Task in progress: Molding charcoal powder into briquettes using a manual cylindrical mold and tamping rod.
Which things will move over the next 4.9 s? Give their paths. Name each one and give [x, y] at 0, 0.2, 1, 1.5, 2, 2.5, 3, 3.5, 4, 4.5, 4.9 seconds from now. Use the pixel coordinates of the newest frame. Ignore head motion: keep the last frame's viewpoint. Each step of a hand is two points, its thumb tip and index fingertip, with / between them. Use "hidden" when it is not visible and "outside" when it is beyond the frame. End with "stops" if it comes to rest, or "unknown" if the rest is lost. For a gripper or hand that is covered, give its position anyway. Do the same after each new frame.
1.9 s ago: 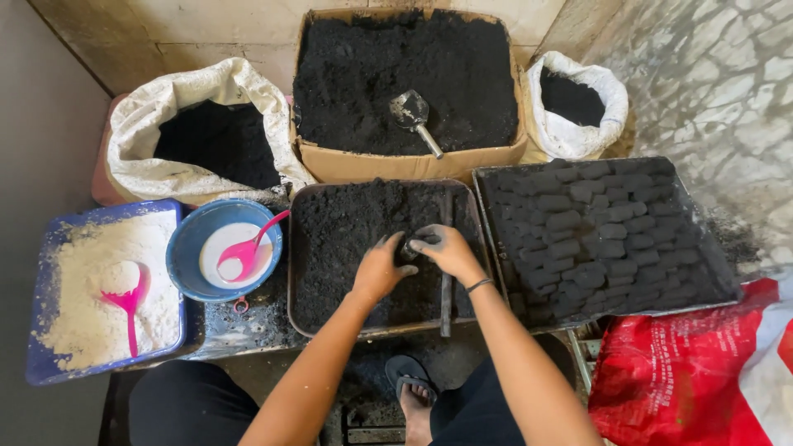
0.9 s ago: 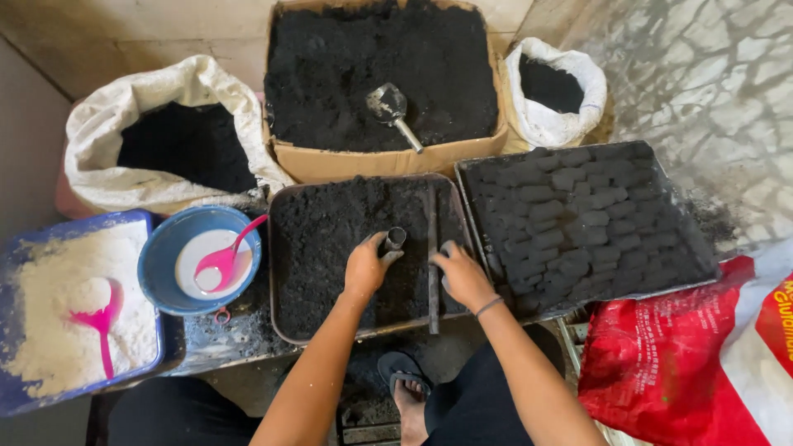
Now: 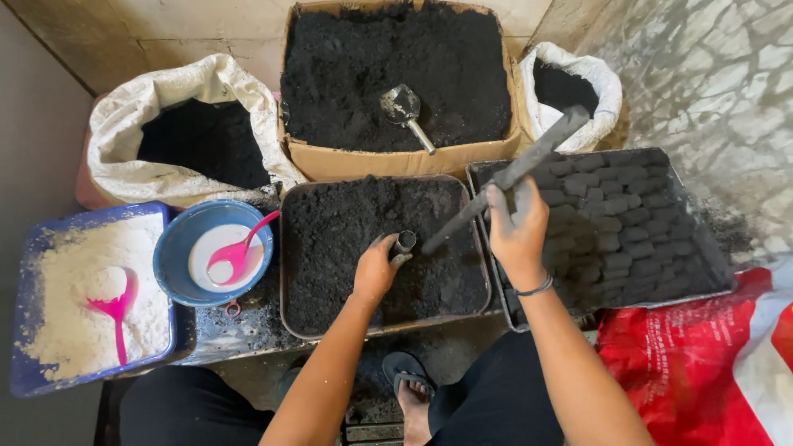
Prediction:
long gray tamping rod: [508, 178] [488, 177] [431, 203] [431, 205] [432, 203] [448, 193] [449, 209] [429, 215] [434, 201] stops
right hand: [497, 186]/[495, 192] [468, 189]/[476, 184] [417, 207]/[426, 207] [414, 214]/[423, 218] [417, 213]/[426, 215] [429, 198]/[438, 200] [436, 214]/[444, 203] [414, 221]/[426, 218] [421, 206]/[428, 211] [421, 201]/[431, 208] [427, 204]/[436, 208]

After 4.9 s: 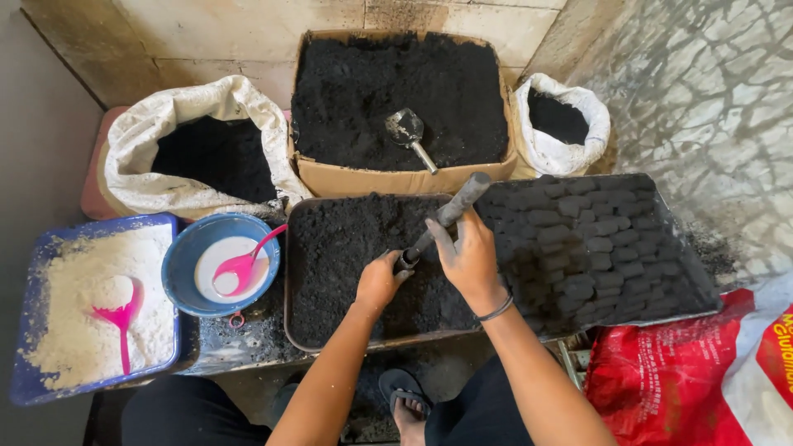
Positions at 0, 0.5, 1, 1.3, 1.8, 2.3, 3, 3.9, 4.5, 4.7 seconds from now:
long gray tamping rod: [447, 216] [429, 230] [423, 217] [424, 218] [437, 205] [434, 216] [441, 222] [442, 216] [434, 223] [443, 225]
right hand: [435, 219]/[443, 223] [417, 235]/[424, 233] [405, 224]/[419, 227] [410, 225]/[419, 225] [423, 212]/[432, 211] [418, 224]/[425, 228] [414, 232]/[428, 234] [423, 226]/[431, 226] [414, 230]/[420, 233] [423, 229]/[427, 235]

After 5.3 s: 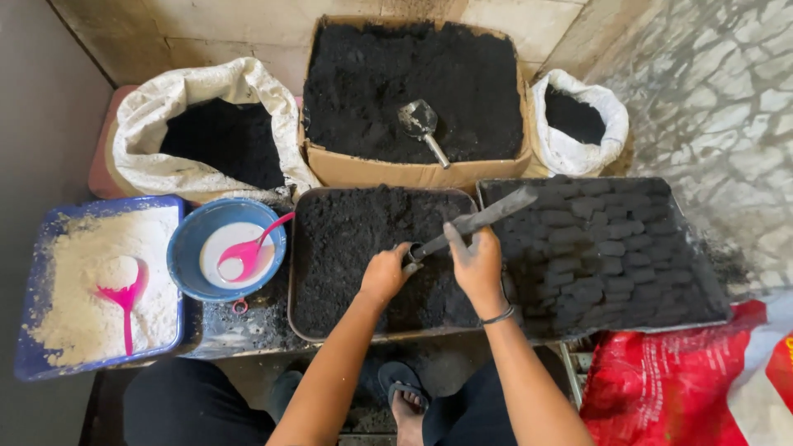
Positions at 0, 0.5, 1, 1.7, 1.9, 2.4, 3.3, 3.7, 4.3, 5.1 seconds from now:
long gray tamping rod: [472, 223] [456, 223] [452, 217] [445, 215] [450, 220] [453, 234] [453, 222] [468, 214] [441, 227] [444, 217]
right hand: [451, 223]/[452, 230] [439, 226]/[443, 229] [428, 222]/[437, 227] [423, 223]/[430, 224] [426, 226]/[434, 230] [429, 234]/[435, 236] [429, 223]/[435, 226] [444, 214]/[450, 219] [422, 231]/[430, 240] [424, 224]/[432, 229]

